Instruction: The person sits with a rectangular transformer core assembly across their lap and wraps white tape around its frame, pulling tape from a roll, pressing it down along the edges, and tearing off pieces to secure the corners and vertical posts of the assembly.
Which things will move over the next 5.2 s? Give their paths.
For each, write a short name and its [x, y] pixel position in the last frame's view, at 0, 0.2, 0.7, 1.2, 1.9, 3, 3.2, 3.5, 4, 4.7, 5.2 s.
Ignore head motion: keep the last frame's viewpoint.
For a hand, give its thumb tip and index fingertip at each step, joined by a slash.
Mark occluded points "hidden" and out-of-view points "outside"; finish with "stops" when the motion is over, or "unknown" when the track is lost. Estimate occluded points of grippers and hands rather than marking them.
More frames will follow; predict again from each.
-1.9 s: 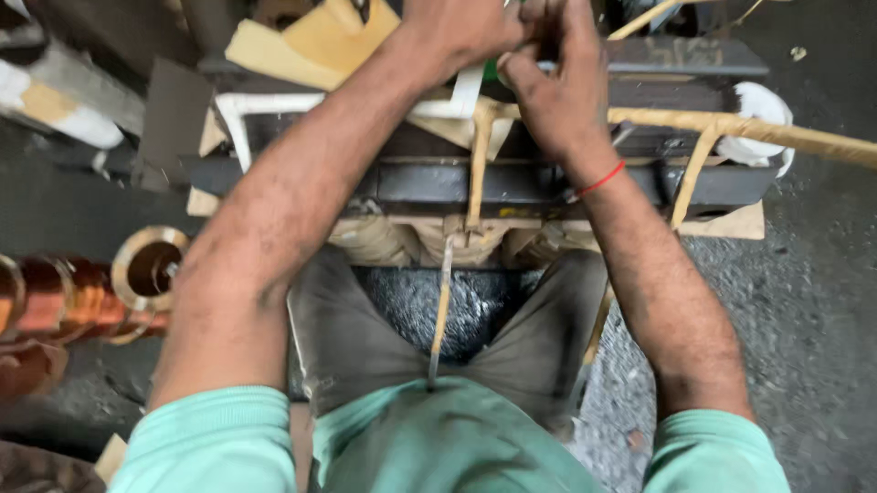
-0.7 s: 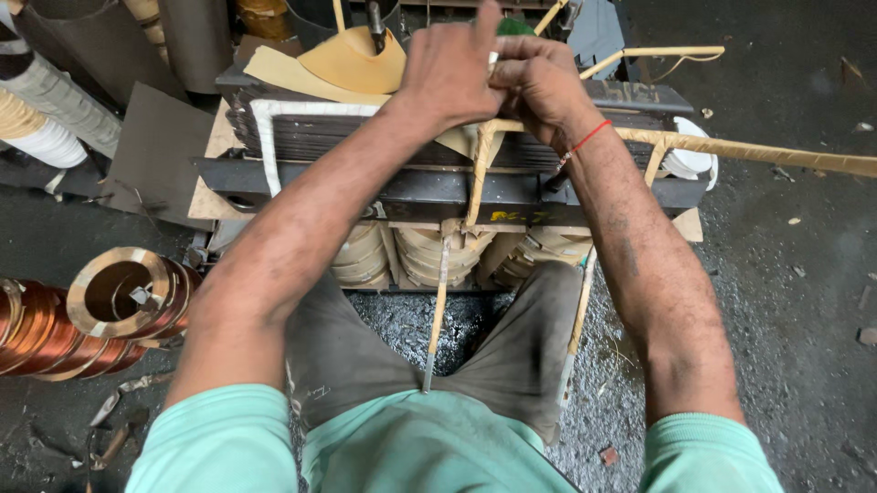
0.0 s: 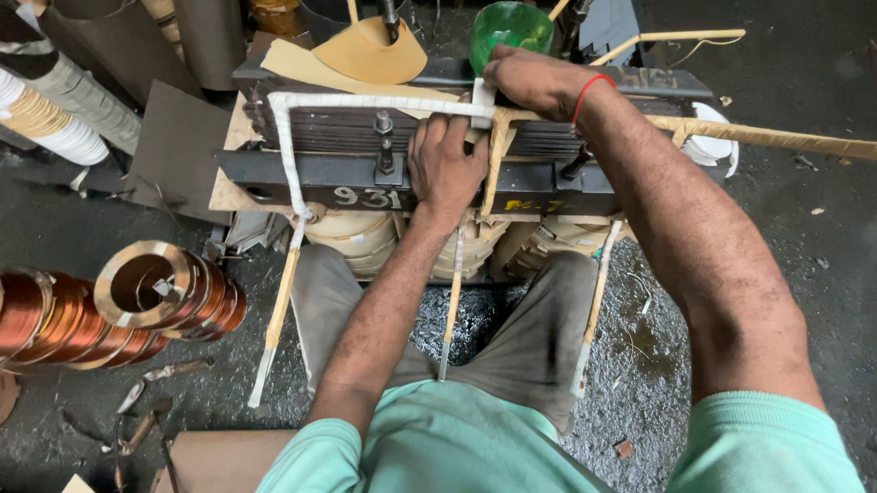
roll of white cloth tape: [477, 130] [477, 125] [476, 164] [510, 215] [521, 86] [526, 144] [527, 146] [543, 163] [525, 91] [491, 101] [492, 141]
left hand: [485, 143]/[466, 115] [482, 137]/[467, 114] [481, 172]/[470, 146] [515, 213]/[512, 181] [525, 96]/[516, 75] [531, 70]/[494, 95] [516, 117]/[515, 110] [509, 113]/[534, 98] [543, 52]/[552, 83] [476, 177]/[451, 139] [490, 157]/[474, 123]
right hand: [489, 75]/[487, 71] [492, 75]/[489, 79] [487, 85]/[482, 103] [498, 47]/[488, 77] [538, 175]/[539, 154] [516, 163]/[520, 133] [518, 169]/[517, 136] [533, 189]/[530, 159] [518, 102]/[510, 90] [488, 112]/[489, 97] [478, 122]/[470, 124]

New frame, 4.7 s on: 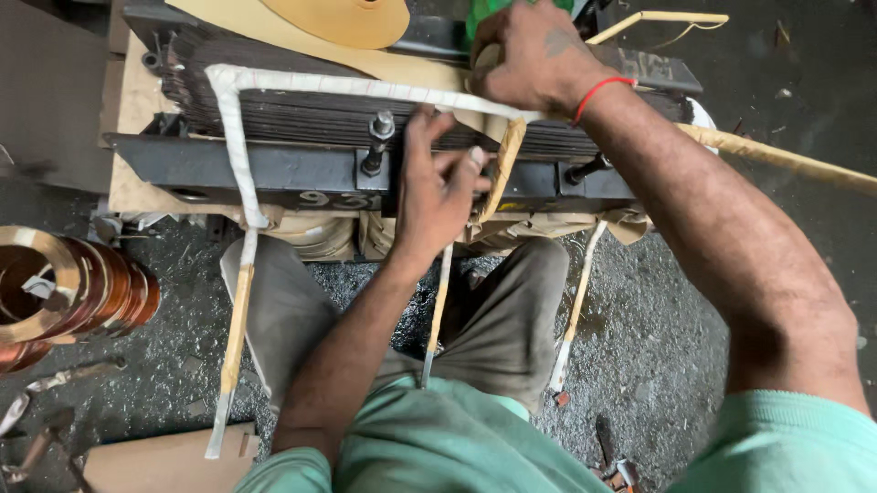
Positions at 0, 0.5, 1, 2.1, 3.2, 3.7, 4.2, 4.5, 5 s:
roll of white cloth tape: [488, 60] [482, 110] [481, 116] [605, 143] [596, 162] [519, 145] [518, 143] [513, 142] [492, 129]
left hand: [468, 157]/[439, 106] [481, 130]/[470, 91] [475, 137]/[472, 107] [590, 168]/[589, 104] [516, 106]/[504, 98] [502, 92]/[496, 94] [477, 143]/[476, 127] [485, 139]/[483, 127] [473, 143]/[468, 116]
right hand: [485, 75]/[485, 54] [465, 83]/[452, 82] [461, 75]/[443, 83] [581, 158]/[665, 74] [579, 184]/[573, 151] [504, 166]/[511, 114] [504, 169]/[502, 111] [509, 178]/[506, 103] [508, 178]/[494, 101]

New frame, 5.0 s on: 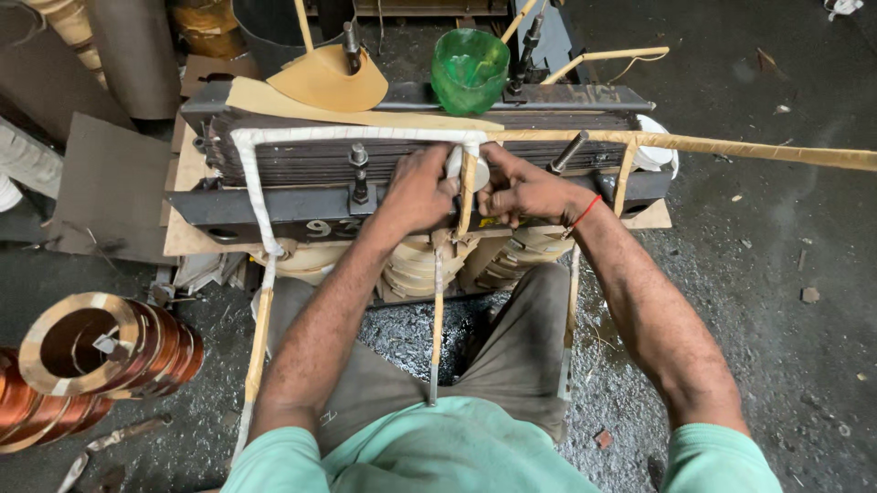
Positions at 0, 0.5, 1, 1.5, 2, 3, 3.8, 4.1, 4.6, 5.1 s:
roll of white cloth tape: [469, 170] [437, 164] [410, 173] [429, 221] [546, 226] [493, 169] [455, 171] [418, 224] [457, 257] [485, 249]
left hand: [455, 184]/[448, 163] [445, 180]/[443, 161] [413, 196]/[416, 170] [444, 255]/[448, 240] [442, 210]/[457, 184] [469, 177]/[476, 166] [447, 191]/[448, 174] [421, 233]/[414, 212] [467, 280]/[449, 273] [486, 273]/[494, 259]
right hand: [485, 207]/[466, 147] [502, 187]/[460, 151] [492, 196]/[455, 163] [456, 245]/[461, 221] [530, 231]/[523, 216] [504, 202]/[477, 165] [485, 185]/[490, 164] [482, 194]/[484, 162] [475, 258]/[474, 230] [503, 243]/[486, 228]

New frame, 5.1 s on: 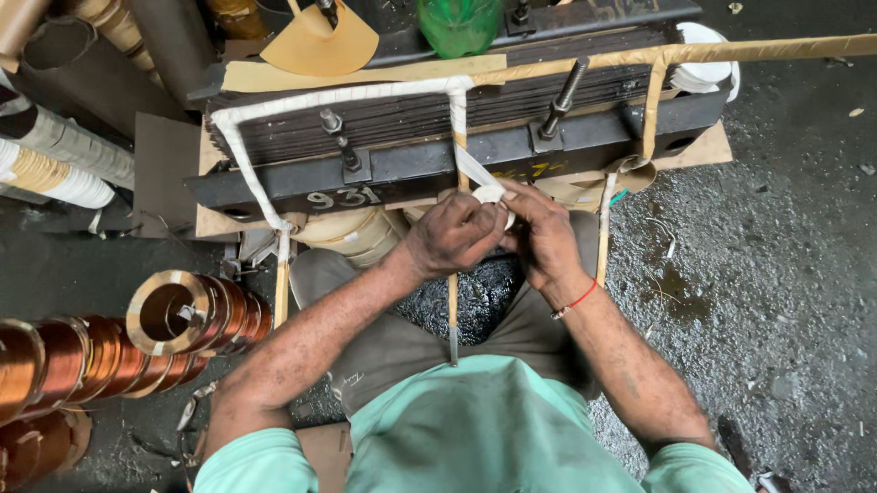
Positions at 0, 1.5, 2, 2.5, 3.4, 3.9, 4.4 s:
roll of white cloth tape: [493, 204] [504, 108] [454, 126] [433, 160] [412, 230] [393, 241] [387, 265]
left hand: [494, 230]/[500, 214] [485, 150]/[469, 104] [478, 151]/[439, 81] [436, 190]/[431, 139] [428, 228]/[400, 225] [408, 242]/[385, 231] [399, 278]/[385, 261]
right hand: [513, 196]/[496, 181] [492, 97]/[526, 93] [489, 100]/[484, 100] [481, 119]/[471, 101] [464, 182]/[489, 150] [470, 206]/[486, 175] [450, 252]/[473, 213]

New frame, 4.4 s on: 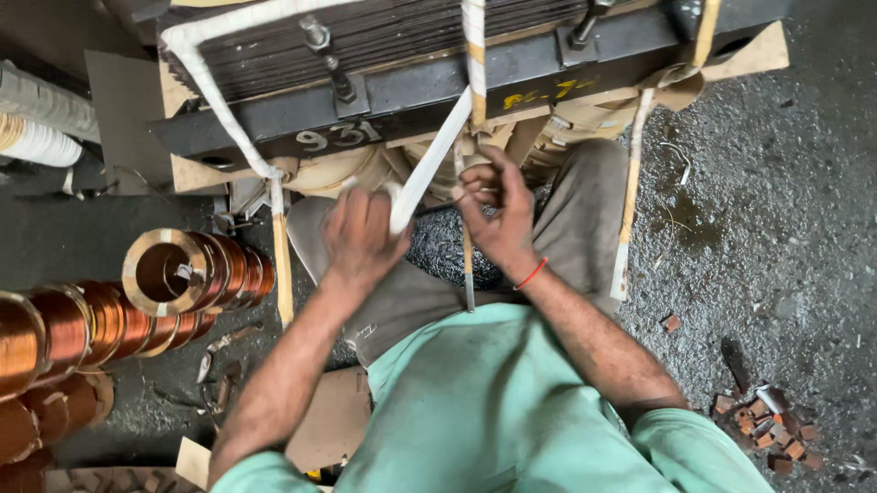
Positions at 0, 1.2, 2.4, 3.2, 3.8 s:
roll of white cloth tape: [392, 208] [554, 189] [635, 206] [519, 39] [453, 43]
left hand: [406, 222]/[390, 204] [475, 119]/[438, 7] [500, 108]/[502, 7] [509, 154]/[502, 125] [455, 27]/outside
right hand: [461, 190]/[486, 143] [573, 163]/[551, 159] [636, 189]/[629, 170] [513, 17]/[541, 1] [484, 16]/[474, 7]

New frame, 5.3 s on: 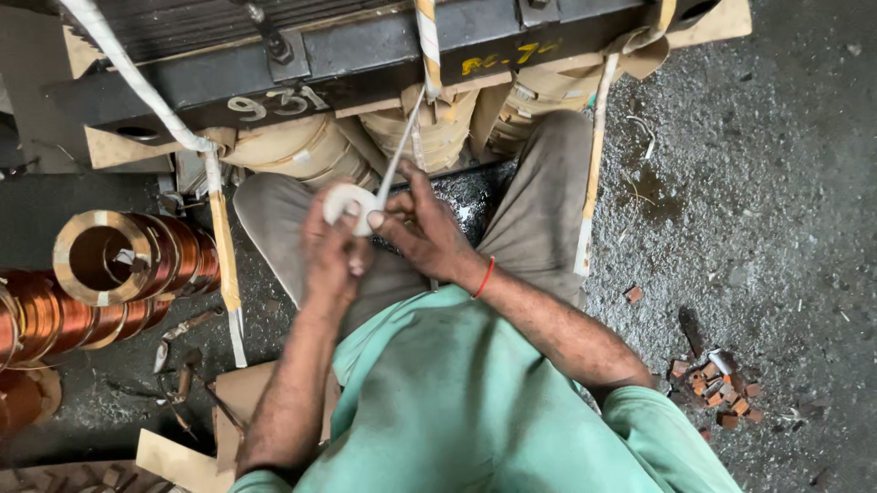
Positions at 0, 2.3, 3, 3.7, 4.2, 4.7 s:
roll of white cloth tape: [351, 208] [452, 247] [568, 74] outside [391, 68] [347, 151]
left hand: [343, 205]/[339, 180] [423, 122]/[400, 136] outside outside [389, 71]/[350, 22] [342, 166]/[314, 129]
right hand: [380, 223]/[402, 161] [446, 237]/[446, 185] [555, 76]/[598, 39] outside [467, 96]/[478, 78] [467, 92]/[472, 68]

